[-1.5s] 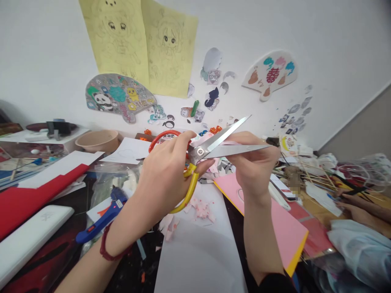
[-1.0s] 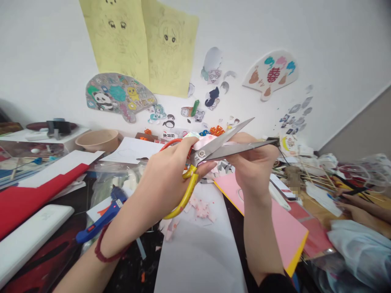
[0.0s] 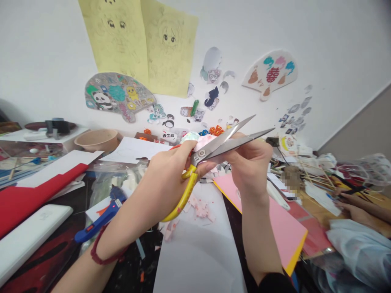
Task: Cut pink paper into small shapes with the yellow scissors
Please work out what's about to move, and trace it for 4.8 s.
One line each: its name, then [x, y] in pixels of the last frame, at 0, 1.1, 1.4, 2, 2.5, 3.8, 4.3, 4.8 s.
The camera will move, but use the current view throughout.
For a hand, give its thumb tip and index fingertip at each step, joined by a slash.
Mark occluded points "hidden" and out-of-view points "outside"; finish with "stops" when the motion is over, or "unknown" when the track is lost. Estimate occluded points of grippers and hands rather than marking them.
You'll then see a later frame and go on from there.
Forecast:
yellow and red scissors: [200, 155] [204, 161] [203, 160] [201, 162] [192, 146] [202, 152] stops
small pink paper cutout: [224, 156] [230, 167] [231, 167] [234, 164] [230, 161] [234, 145] [233, 146] [230, 151]
left hand: [214, 159]/[199, 160] [212, 171]/[199, 166] [212, 170]/[199, 168] [203, 174]/[187, 177] [206, 158]/[200, 150] [211, 162]/[202, 138] [213, 162]/[206, 143] [214, 161]/[207, 146]
right hand: [215, 148]/[219, 149] [231, 158]/[233, 157] [230, 159]/[234, 158] [233, 156]/[235, 159] [228, 156]/[233, 163] [227, 143]/[230, 143] [229, 144]/[231, 146] [227, 143]/[229, 147]

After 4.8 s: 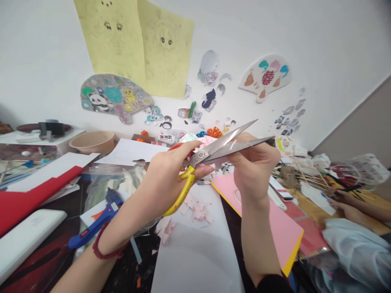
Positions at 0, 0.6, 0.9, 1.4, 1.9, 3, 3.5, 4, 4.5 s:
yellow and red scissors: [200, 155] [201, 159] [203, 160] [203, 162] hidden [187, 143] [187, 143] [182, 133] [198, 154]
small pink paper cutout: [226, 153] [225, 162] [226, 164] [226, 167] [226, 160] [210, 162] [205, 157] [211, 152] [230, 145]
left hand: [210, 163]/[203, 148] [208, 168]/[203, 155] [212, 170]/[203, 158] [211, 174]/[201, 164] unknown
right hand: [223, 146]/[225, 150] [227, 150]/[233, 151] [230, 152]/[235, 153] [232, 154]/[235, 155] [227, 149]/[232, 152] [209, 152]/[211, 153] [201, 151]/[203, 147] [213, 141]/[215, 142] [229, 143]/[229, 144]

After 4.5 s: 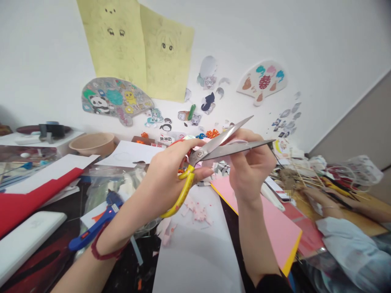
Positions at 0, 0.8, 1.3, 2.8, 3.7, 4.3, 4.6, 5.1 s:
yellow and red scissors: [199, 155] [203, 156] [203, 157] [202, 156] [206, 158] [208, 160] [207, 161] [184, 141]
small pink paper cutout: [231, 146] [229, 153] [227, 157] [236, 148] [229, 158] [228, 162] [227, 162] [213, 162]
left hand: [210, 165]/[205, 146] [215, 167]/[209, 151] [212, 170]/[209, 159] [220, 170]/[206, 147] [219, 170]/[208, 155] [217, 172]/[207, 158] [221, 171]/[206, 163] [213, 159]/[201, 144]
right hand: [230, 145]/[229, 145] [228, 146]/[230, 145] [231, 147]/[234, 145] [230, 147]/[232, 148] [228, 149]/[232, 150] [228, 150]/[235, 149] [231, 148]/[232, 148] [213, 150]/[215, 154]

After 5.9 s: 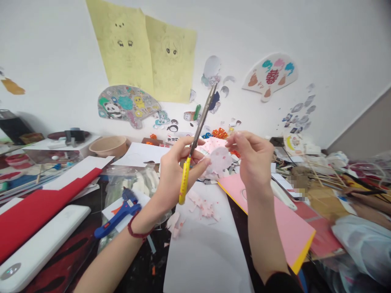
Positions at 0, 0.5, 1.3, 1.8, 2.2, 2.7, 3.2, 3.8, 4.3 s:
yellow and red scissors: [194, 144] [194, 148] [178, 185] [175, 188] [182, 191] [194, 201] stops
small pink paper cutout: [219, 161] [218, 161] [199, 197] [197, 198] [200, 198] [210, 192] [209, 194] [209, 196] [208, 200]
left hand: [212, 161]/[202, 147] [215, 163]/[204, 151] [196, 194]/[188, 185] [195, 194]/[186, 187] [197, 199]/[187, 186] [205, 206]/[192, 187] [203, 206]/[195, 191] [203, 205]/[196, 194] [203, 208]/[195, 196]
right hand: [235, 132]/[229, 142] [236, 128]/[232, 138] [197, 193]/[199, 197] [196, 194]/[198, 201] [199, 194]/[200, 196] [209, 190]/[209, 190] [208, 194]/[209, 193] stops

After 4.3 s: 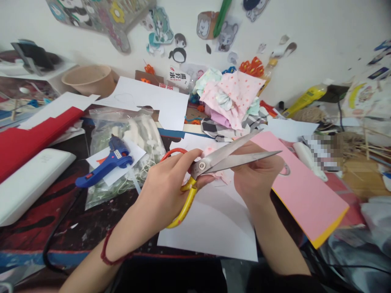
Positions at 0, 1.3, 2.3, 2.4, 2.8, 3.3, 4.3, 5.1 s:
yellow and red scissors: [201, 166] [201, 170] [184, 149] [193, 154] [201, 164] [203, 165] stops
small pink paper cutout: [224, 166] [225, 168] [218, 162] [222, 159] [232, 155] [227, 162] [224, 167] [224, 167]
left hand: [213, 175]/[202, 156] [210, 175]/[202, 167] [213, 169]/[195, 139] [220, 179]/[195, 137] [222, 177]/[202, 155] [221, 177]/[206, 159] [221, 180]/[206, 160] [221, 180]/[206, 166]
right hand: [224, 157]/[230, 158] [230, 157]/[232, 160] [216, 154]/[219, 156] [225, 150]/[227, 151] [228, 155]/[230, 152] stops

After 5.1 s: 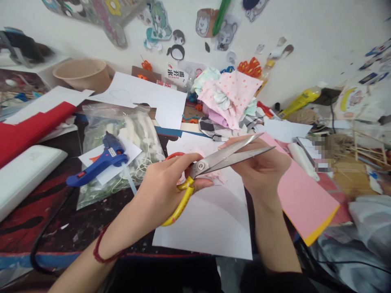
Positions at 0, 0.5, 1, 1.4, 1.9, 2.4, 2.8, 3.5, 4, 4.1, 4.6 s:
yellow and red scissors: [200, 167] [179, 146] [181, 148] [168, 135] [169, 133] [176, 136] [171, 139] [175, 141] [177, 143] [180, 143] [176, 144]
small pink paper cutout: [221, 167] [216, 164] [217, 166] [208, 151] [202, 159] [211, 149] [207, 156] [205, 157] [212, 162] stops
left hand: [218, 179]/[203, 165] [210, 162]/[198, 143] [204, 163]/[199, 145] [198, 148]/[186, 131] [200, 145]/[185, 129] [200, 151]/[190, 132] [201, 153]/[190, 138] [203, 155]/[190, 140] [206, 158]/[195, 142] [208, 160]/[198, 143] [206, 156]/[195, 142]
right hand: [225, 155]/[227, 154] [212, 157]/[213, 159] [237, 134]/[235, 136] [215, 152]/[211, 157] [200, 163]/[207, 168] [211, 153]/[212, 157] [230, 135]/[221, 146] [205, 165]/[204, 158] [214, 158]/[215, 159] [214, 158]/[215, 158] [211, 160]/[208, 156]

